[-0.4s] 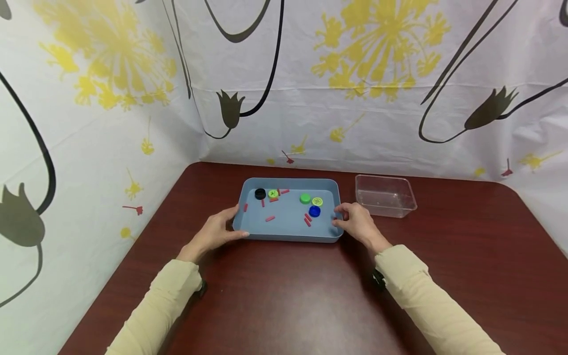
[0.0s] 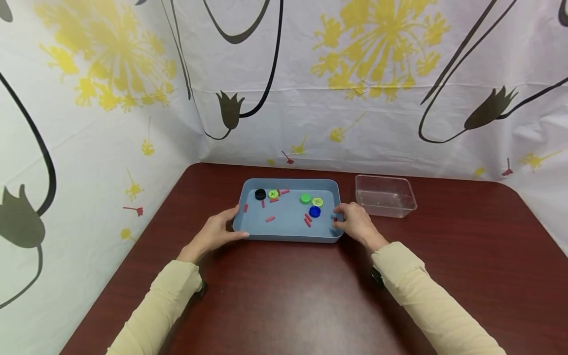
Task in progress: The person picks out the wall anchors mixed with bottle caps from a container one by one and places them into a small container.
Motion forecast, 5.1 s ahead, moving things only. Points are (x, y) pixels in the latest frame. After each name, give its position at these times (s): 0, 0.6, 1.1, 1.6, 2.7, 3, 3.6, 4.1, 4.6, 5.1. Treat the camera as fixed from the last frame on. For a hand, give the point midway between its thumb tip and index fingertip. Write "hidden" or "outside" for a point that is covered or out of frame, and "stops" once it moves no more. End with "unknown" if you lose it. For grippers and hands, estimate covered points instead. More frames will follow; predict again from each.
red wall anchor: hidden hidden hidden hidden hidden hidden (333, 218) (335, 214) (337, 207) (351, 189)
right hand: (339, 218) (340, 220) (340, 221) (341, 224) (343, 224) (341, 224) (338, 221) (338, 216) (341, 210) (355, 191)

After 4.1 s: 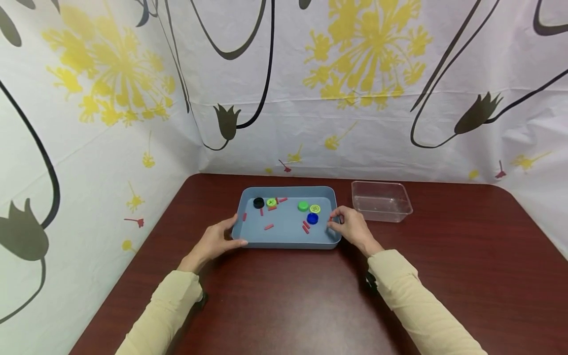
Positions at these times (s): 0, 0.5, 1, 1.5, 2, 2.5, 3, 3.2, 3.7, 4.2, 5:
red wall anchor: (331, 219) (333, 212) (346, 194) (364, 189) (362, 190) (379, 203) (397, 216) stops
right hand: (335, 222) (337, 215) (350, 196) (370, 189) (368, 190) (368, 190) (355, 188) (339, 195) (317, 216) (312, 221) (311, 225)

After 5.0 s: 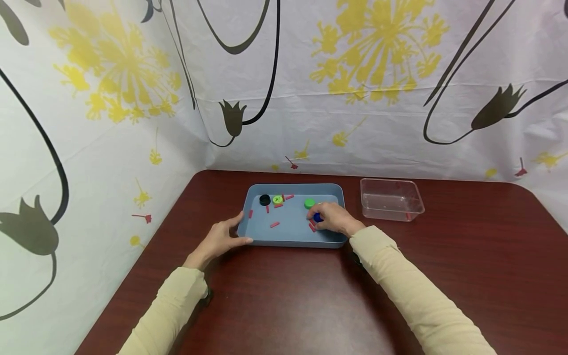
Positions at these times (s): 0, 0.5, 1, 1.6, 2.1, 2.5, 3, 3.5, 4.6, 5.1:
red wall anchor: (313, 224) (312, 223) (313, 222) (314, 205) (317, 200) (322, 196) (363, 183) (372, 189) hidden (373, 203)
right hand: (317, 224) (317, 223) (317, 223) (318, 207) (321, 202) (328, 197) (367, 184) (377, 190) (369, 186) (335, 199)

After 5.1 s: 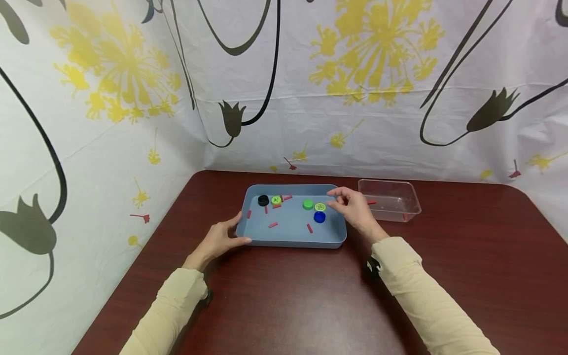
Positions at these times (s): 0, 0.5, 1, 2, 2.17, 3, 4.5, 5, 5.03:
red wall anchor: (310, 228) (310, 228) (310, 228) (310, 229) (310, 229) (311, 215) (379, 188) stops
right hand: (333, 199) (316, 219) (313, 228) (314, 231) (314, 231) (315, 217) (384, 189) stops

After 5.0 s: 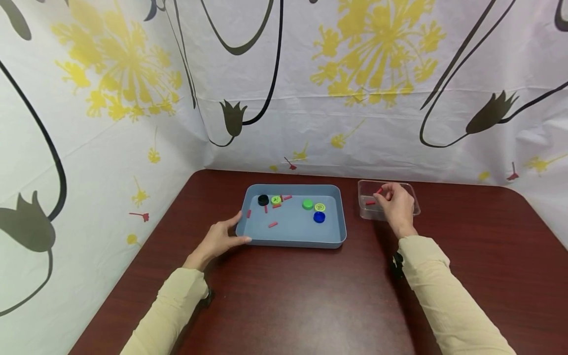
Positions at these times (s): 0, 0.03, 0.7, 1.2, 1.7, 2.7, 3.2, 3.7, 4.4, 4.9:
red wall anchor: (379, 191) (379, 192) (377, 199) (375, 205) stops
red wall anchor: (272, 225) (272, 225) (272, 225) (272, 225) (272, 225) hidden hidden (273, 225) (277, 222) (286, 209)
right hand: (384, 192) (384, 192) (357, 186) (299, 208) (280, 223) (277, 226) (276, 224) (277, 224) (279, 226) (288, 213)

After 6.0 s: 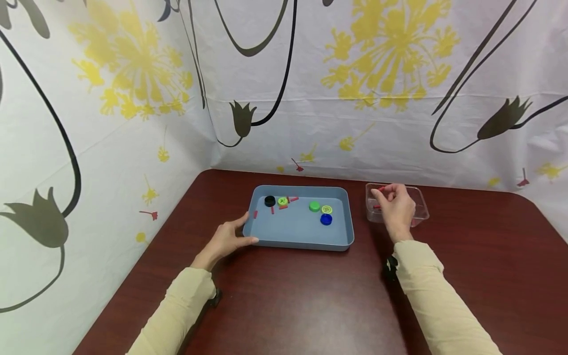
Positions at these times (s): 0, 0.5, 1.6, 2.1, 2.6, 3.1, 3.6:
right hand: (385, 190) (386, 195) (368, 177) (306, 179) (274, 196) (264, 209) (263, 215)

